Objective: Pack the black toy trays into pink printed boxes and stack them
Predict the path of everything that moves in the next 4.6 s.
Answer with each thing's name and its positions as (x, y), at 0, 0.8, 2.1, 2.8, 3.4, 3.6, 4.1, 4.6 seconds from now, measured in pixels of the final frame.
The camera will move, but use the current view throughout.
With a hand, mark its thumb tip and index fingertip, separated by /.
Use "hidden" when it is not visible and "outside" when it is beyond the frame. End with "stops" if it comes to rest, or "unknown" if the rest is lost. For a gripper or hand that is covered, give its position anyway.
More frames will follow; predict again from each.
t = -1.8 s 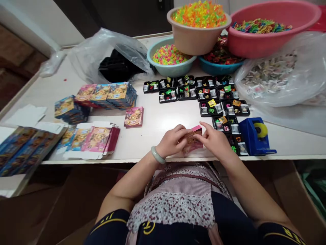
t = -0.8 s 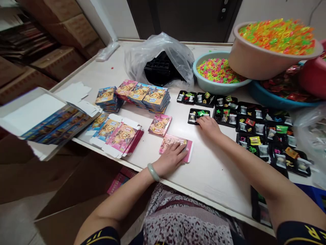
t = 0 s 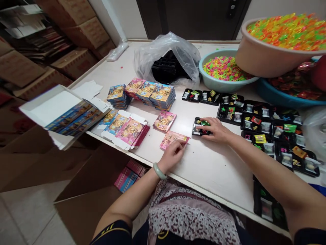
pink printed box: (174, 142) (183, 147) (208, 160) (212, 175) (211, 179) (209, 178) (216, 164) (217, 163)
black toy tray: (203, 127) (203, 157) (214, 167) (216, 168) hidden hidden hidden hidden
left hand: (184, 150)/(182, 154) (195, 155)/(191, 156) (209, 158)/(204, 160) (205, 165)/(208, 163) (208, 174)/(208, 172) (201, 178)/(210, 178) (210, 164)/(211, 159) (210, 164)/(214, 158)
right hand: (202, 136)/(196, 129) (199, 166)/(194, 156) (217, 173)/(217, 161) (228, 172)/(225, 169) (224, 180)/(224, 179) (224, 188)/(221, 184) outside outside

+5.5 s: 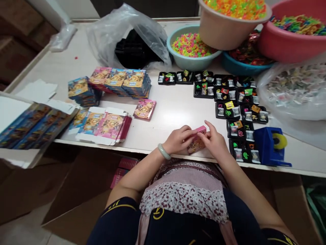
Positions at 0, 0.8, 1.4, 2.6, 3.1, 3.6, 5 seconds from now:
pink printed box: (197, 140) (143, 105) stops
pink printed box: (112, 126) (113, 130) (106, 131) (181, 121) (189, 139) (190, 138) (190, 141)
left hand: (193, 138)/(201, 132) (102, 129)/(102, 131) (100, 127)/(95, 130) (173, 121)/(173, 119) (185, 136)/(183, 128) (185, 126)/(185, 128) (184, 139)/(187, 132)
right hand: (199, 135)/(203, 124) (154, 116)/(156, 113) (156, 134)/(156, 134) (189, 125)/(191, 120) (198, 136)/(197, 130) (198, 127)/(199, 127) (202, 140)/(197, 138)

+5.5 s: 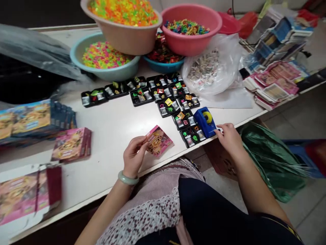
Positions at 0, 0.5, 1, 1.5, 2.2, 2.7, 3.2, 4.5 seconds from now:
pink printed box: (159, 141) (164, 142) (164, 141) (163, 144) (163, 146) (162, 148) (157, 145) (128, 147)
black toy tray: (193, 135) (193, 135) (193, 135) (193, 135) (193, 135) (193, 135) (193, 135) (162, 143)
left hand: (147, 144)/(146, 139) (153, 144)/(152, 137) (154, 143)/(153, 137) (155, 146)/(155, 140) (160, 149)/(164, 135) (159, 150)/(164, 137) (155, 146)/(159, 136) (131, 157)/(135, 148)
right hand: (213, 129)/(213, 127) (215, 129)/(215, 129) (217, 134)/(217, 136) (213, 142)/(214, 144) (164, 142)/(162, 130) (163, 141)/(162, 131) (159, 139)/(160, 128) (162, 151)/(158, 145)

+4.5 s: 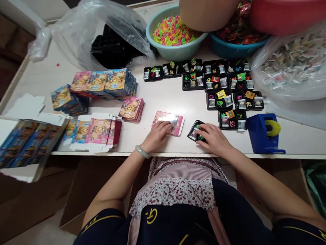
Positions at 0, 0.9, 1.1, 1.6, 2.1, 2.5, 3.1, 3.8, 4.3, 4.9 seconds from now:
pink printed box: (169, 123) (166, 125) (166, 125) (166, 124) (167, 124) (170, 124) (171, 123) (181, 126) (188, 135) (189, 141)
black toy tray: (200, 132) (195, 129) (195, 128) (193, 128) (192, 129) (189, 127) (188, 127) (196, 130) (188, 124) hidden
left hand: (169, 133)/(174, 126) (172, 130)/(169, 134) (172, 131)/(170, 134) (174, 130)/(172, 133) (173, 128)/(170, 131) (178, 129)/(176, 131) (180, 128)/(178, 130) (190, 133)/(189, 135) (178, 130)/(176, 121) (180, 131)/(180, 127)
right hand: (198, 139)/(196, 132) (193, 138)/(189, 127) (191, 135)/(186, 128) (191, 135)/(189, 131) (192, 139)/(186, 132) (188, 137)/(183, 129) (184, 136)/(182, 128) (195, 136)/(193, 136) (195, 129)/(191, 122) (198, 132)/(198, 127)

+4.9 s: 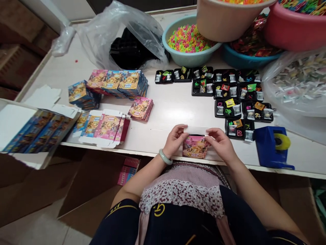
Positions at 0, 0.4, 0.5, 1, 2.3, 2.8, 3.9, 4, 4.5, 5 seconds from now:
pink printed box: (195, 145) (195, 146) (196, 147) (195, 148) (203, 136) (208, 139) (142, 114) (142, 114) (138, 109) (138, 105)
pink printed box: (110, 127) (110, 127) (110, 127) (110, 127) (110, 127) (110, 127) (110, 127) (110, 127) (104, 135) (90, 141)
left hand: (188, 134)/(188, 130) (193, 140)/(192, 139) (193, 140)/(192, 139) (186, 148)/(192, 145) (203, 136)/(201, 128) (205, 142)/(207, 129) (108, 108)/(102, 103) (105, 121)/(98, 120) (101, 132)/(97, 134) (95, 134)/(98, 132)
right hand: (206, 137)/(206, 132) (204, 141)/(204, 139) (204, 140)/(204, 138) (207, 149)/(203, 145) (295, 161)/(287, 160) (244, 157)/(238, 154) (183, 150)/(180, 147) (174, 148)/(169, 146) (136, 122)/(131, 119) (122, 129)/(116, 122)

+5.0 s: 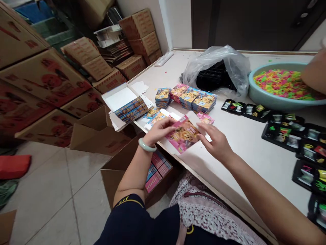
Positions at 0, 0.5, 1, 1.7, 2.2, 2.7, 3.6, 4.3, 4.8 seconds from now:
pink printed box: (183, 134) (250, 156) (259, 178) (265, 192) (264, 191) (314, 203) outside outside (257, 173)
black toy tray: (310, 178) (310, 178) (310, 178) (310, 178) (310, 178) (310, 178) (310, 178) outside outside
left hand: (177, 128)/(176, 126) (234, 155)/(239, 148) (248, 171)/(245, 159) (264, 178)/(261, 173) (258, 185)/(262, 183) (278, 177)/(273, 168) (300, 206)/(308, 202) (292, 183)/(306, 176) (240, 161)/(248, 160)
right hand: (200, 135)/(197, 127) (245, 157)/(238, 153) (271, 184)/(274, 177) (285, 192)/(282, 188) (285, 201)/(280, 195) outside outside (325, 224)/outside (311, 214)/(307, 204)

